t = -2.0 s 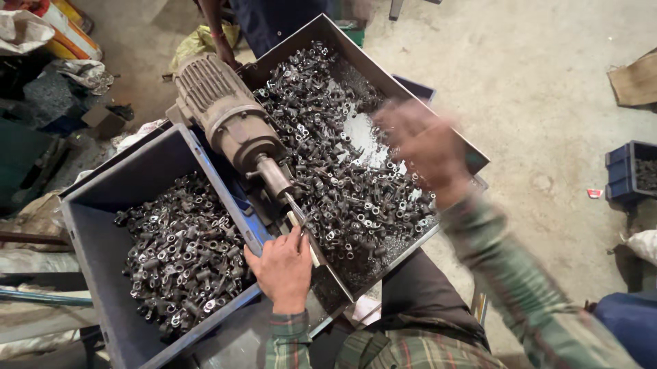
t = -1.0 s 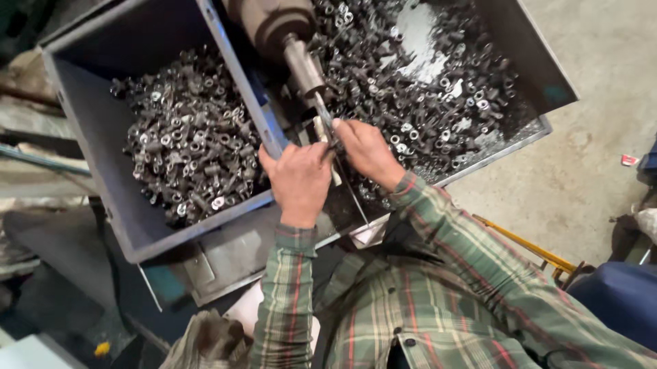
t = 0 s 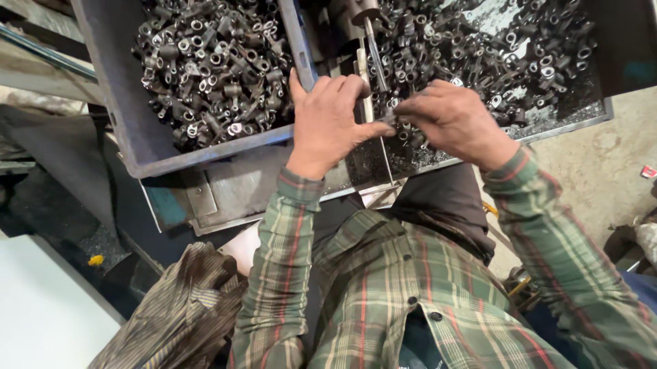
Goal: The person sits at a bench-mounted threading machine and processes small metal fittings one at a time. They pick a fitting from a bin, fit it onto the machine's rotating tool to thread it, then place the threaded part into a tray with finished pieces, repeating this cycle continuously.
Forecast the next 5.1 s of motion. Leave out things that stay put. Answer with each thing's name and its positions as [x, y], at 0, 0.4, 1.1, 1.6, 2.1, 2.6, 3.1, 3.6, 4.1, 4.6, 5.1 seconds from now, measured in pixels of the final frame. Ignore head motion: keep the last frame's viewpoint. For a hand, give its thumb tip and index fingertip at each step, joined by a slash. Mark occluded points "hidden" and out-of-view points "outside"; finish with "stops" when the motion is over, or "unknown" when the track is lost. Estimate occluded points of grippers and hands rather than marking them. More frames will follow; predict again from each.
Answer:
small dark metal fitting: [392, 119] [380, 99] [362, 81] [317, 90] hidden hidden hidden hidden hidden hidden hidden
small dark metal fitting: hidden hidden hidden hidden hidden [419, 77] [382, 92] [378, 74] [375, 73] [320, 47] hidden
small dark metal fitting: hidden hidden hidden hidden hidden hidden hidden hidden hidden [436, 102] [391, 104]
left hand: [390, 129]/[361, 92] [377, 113]/[360, 94] [354, 97]/[347, 79] [314, 108]/[313, 98] [310, 94]/[304, 84] [372, 115]/[352, 91] [372, 97]/[369, 94] [359, 84]/[361, 79] [362, 87]/[357, 73] [326, 78]/[325, 64] [383, 113]/[372, 94]
right hand: [409, 112]/[402, 104] [398, 98]/[394, 89] [378, 83]/[374, 71] [386, 102]/[393, 77] [402, 90]/[407, 84] [423, 93]/[430, 73] [393, 92]/[393, 74] [389, 76]/[389, 58] [388, 71]/[389, 55] [415, 112]/[431, 107] [409, 105]/[406, 85]

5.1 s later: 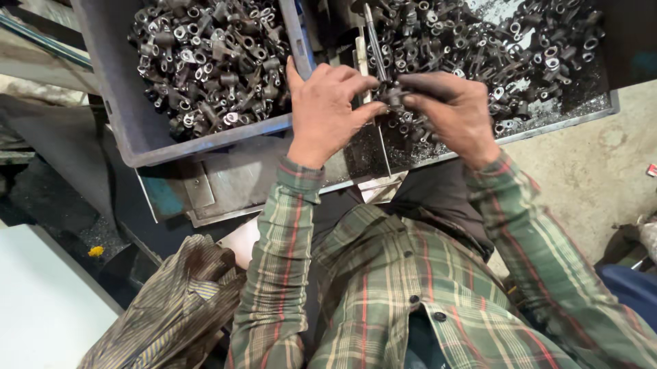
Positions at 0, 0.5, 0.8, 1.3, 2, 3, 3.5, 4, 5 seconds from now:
small dark metal fitting: [391, 95] [388, 91] [386, 88] [383, 69] [379, 67] hidden hidden hidden hidden
small dark metal fitting: hidden hidden hidden hidden hidden [423, 68] [449, 76] [400, 101] [392, 97]
left hand: [383, 104]/[372, 85] [377, 97]/[368, 92] [372, 96]/[369, 89] [360, 84]/[364, 74] [361, 76]/[364, 72] [259, 55]/[246, 40] [273, 24]/outside [352, 60]/[327, 23] [382, 97]/[368, 74]
right hand: [410, 97]/[407, 76] [400, 88]/[395, 69] [404, 91]/[397, 70] [402, 70]/[396, 52] [389, 45]/[389, 51] [405, 79]/[432, 56] [461, 57]/[460, 46] [421, 105]/[410, 85] [398, 96]/[397, 69]

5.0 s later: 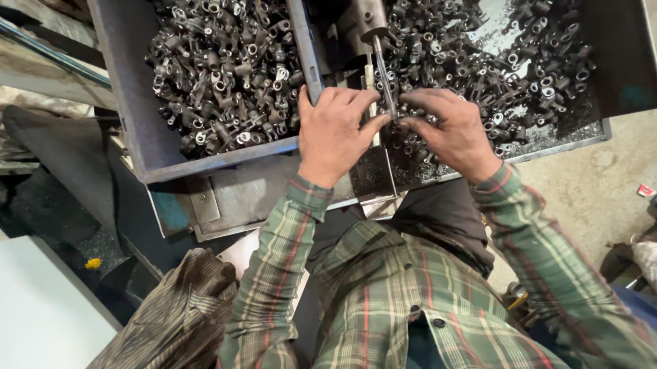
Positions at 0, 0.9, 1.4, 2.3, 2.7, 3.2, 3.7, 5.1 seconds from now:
small dark metal fitting: [396, 120] [390, 105] [386, 97] [327, 82] hidden hidden hidden hidden
small dark metal fitting: hidden hidden hidden hidden [478, 86] [406, 119] [386, 100] hidden
left hand: [386, 120]/[374, 98] [376, 110]/[360, 101] [367, 104]/[364, 95] [325, 103]/[327, 94] [353, 104]/[346, 96] [385, 126]/[371, 108] [373, 109]/[368, 105] [347, 98]/[341, 84]
right hand: [402, 119]/[402, 94] [403, 113]/[404, 94] [397, 105]/[399, 86] [419, 118]/[442, 106] [466, 94]/[485, 89] [435, 113]/[426, 102] [404, 100]/[398, 83] [454, 67]/[454, 51]

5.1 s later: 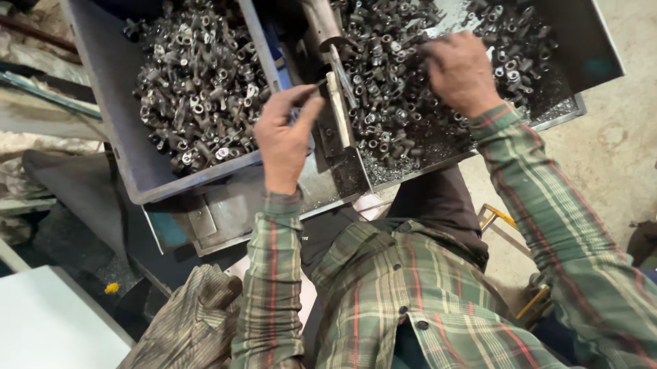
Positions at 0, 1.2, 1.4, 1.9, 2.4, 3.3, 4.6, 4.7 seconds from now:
small dark metal fitting: [423, 51] [357, 100] [356, 93] [349, 91] [244, 74] hidden hidden hidden
small dark metal fitting: hidden hidden hidden hidden [434, 102] [362, 114] [360, 106] [365, 113]
left hand: [318, 103]/[311, 91] [341, 112]/[341, 103] [337, 109]/[338, 95] [339, 98]/[334, 94] [270, 96]/[272, 88] [358, 126]/[349, 114] [353, 113]/[343, 108] [349, 115]/[341, 108]
right hand: [426, 62]/[424, 46] [376, 99]/[368, 84] [371, 90]/[366, 75] [361, 87]/[359, 72] [420, 109]/[437, 92] [373, 107]/[367, 95] [371, 99]/[369, 84] [386, 110]/[384, 91]

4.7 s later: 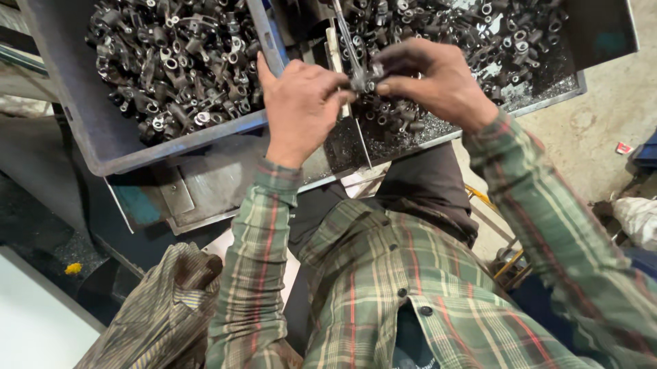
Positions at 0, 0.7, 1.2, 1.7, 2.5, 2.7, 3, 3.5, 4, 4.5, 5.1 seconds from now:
small dark metal fitting: [363, 82] [363, 82] [357, 63] [353, 55] hidden hidden hidden hidden hidden hidden hidden
small dark metal fitting: hidden hidden hidden hidden [365, 84] [381, 74] [363, 81] [358, 55] [358, 69] hidden hidden
small dark metal fitting: hidden hidden hidden hidden hidden hidden hidden hidden hidden [403, 15] [361, 79]
left hand: [346, 82]/[338, 74] [356, 92]/[347, 82] [339, 75]/[341, 71] [334, 68]/[335, 60] [292, 52]/[290, 39] [355, 81]/[340, 66] [355, 90]/[348, 81] [336, 70]/[339, 59] [341, 77]/[340, 75] [288, 54]/[284, 39] [353, 86]/[347, 79]
right hand: [386, 79]/[384, 58] [381, 81]/[376, 59] [375, 65]/[368, 45] [371, 51]/[365, 36] [365, 96]/[370, 75] [388, 78]/[385, 61] [383, 74]/[376, 59] [373, 54]/[366, 36] [371, 72]/[368, 57] [407, 29]/[407, 3] [375, 78]/[367, 60]

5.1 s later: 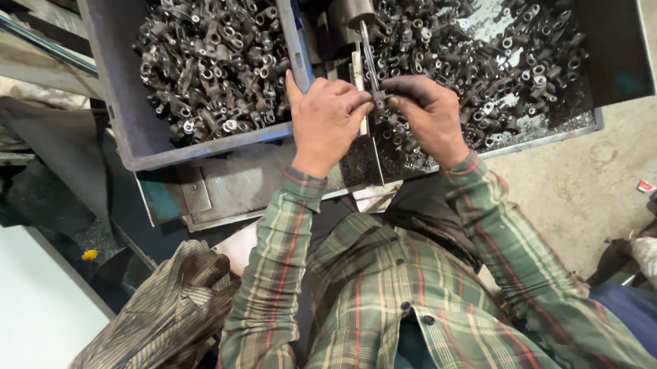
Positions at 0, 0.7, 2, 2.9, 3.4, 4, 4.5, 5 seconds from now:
small dark metal fitting: [380, 99] [376, 77] [266, 58] hidden hidden hidden hidden hidden
small dark metal fitting: hidden hidden [405, 125] [376, 87] [375, 80] [363, 82] [253, 41] hidden
small dark metal fitting: hidden hidden hidden hidden hidden hidden [436, 66] [433, 82]
left hand: [371, 106]/[366, 99] [354, 90]/[359, 80] [253, 60]/[265, 48] [360, 95]/[363, 91] [363, 88]/[362, 84] [356, 92]/[352, 88] [292, 63]/[289, 48] [383, 116]/[360, 86]
right hand: [394, 100]/[387, 82] [394, 76]/[386, 59] [390, 131]/[419, 123] [388, 83]/[386, 74] [390, 62]/[384, 67] [376, 70]/[374, 73] [438, 81]/[432, 66] [436, 86]/[437, 81]

